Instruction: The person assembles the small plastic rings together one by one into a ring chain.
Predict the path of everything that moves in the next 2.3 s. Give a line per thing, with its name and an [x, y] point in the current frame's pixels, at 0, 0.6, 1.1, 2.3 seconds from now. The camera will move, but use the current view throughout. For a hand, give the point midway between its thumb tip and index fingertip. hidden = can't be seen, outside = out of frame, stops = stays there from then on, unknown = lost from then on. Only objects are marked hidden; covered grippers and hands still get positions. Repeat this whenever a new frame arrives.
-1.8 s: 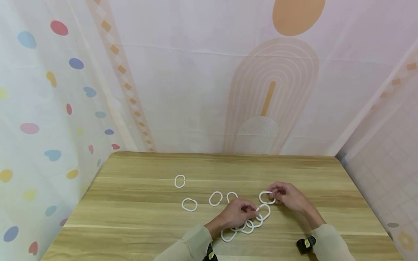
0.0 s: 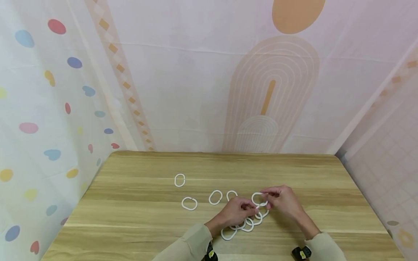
white oval plastic ring: [259, 199] [263, 201] [268, 202] [281, 202]
left hand: [249, 210] [248, 209] [249, 209] [243, 203]
right hand: [251, 194] [255, 195] [260, 195] [271, 194]

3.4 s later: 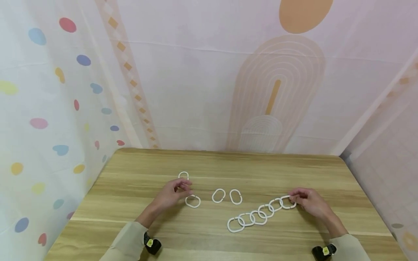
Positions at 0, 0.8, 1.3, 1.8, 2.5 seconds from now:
left hand: [183, 188] [183, 196] [183, 199] stops
right hand: [278, 196] [280, 195] [280, 195] [280, 196] [260, 193]

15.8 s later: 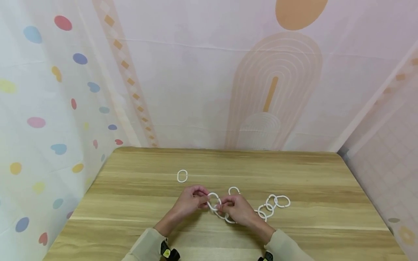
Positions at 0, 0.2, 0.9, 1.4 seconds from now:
left hand: [201, 196] [203, 195] [220, 186] [222, 187]

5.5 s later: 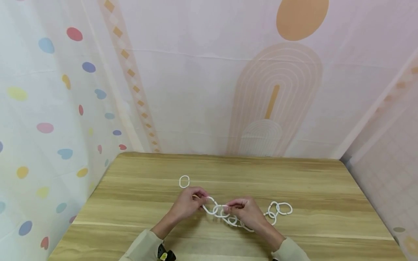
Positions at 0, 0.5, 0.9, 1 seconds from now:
left hand: [199, 197] [192, 197] stops

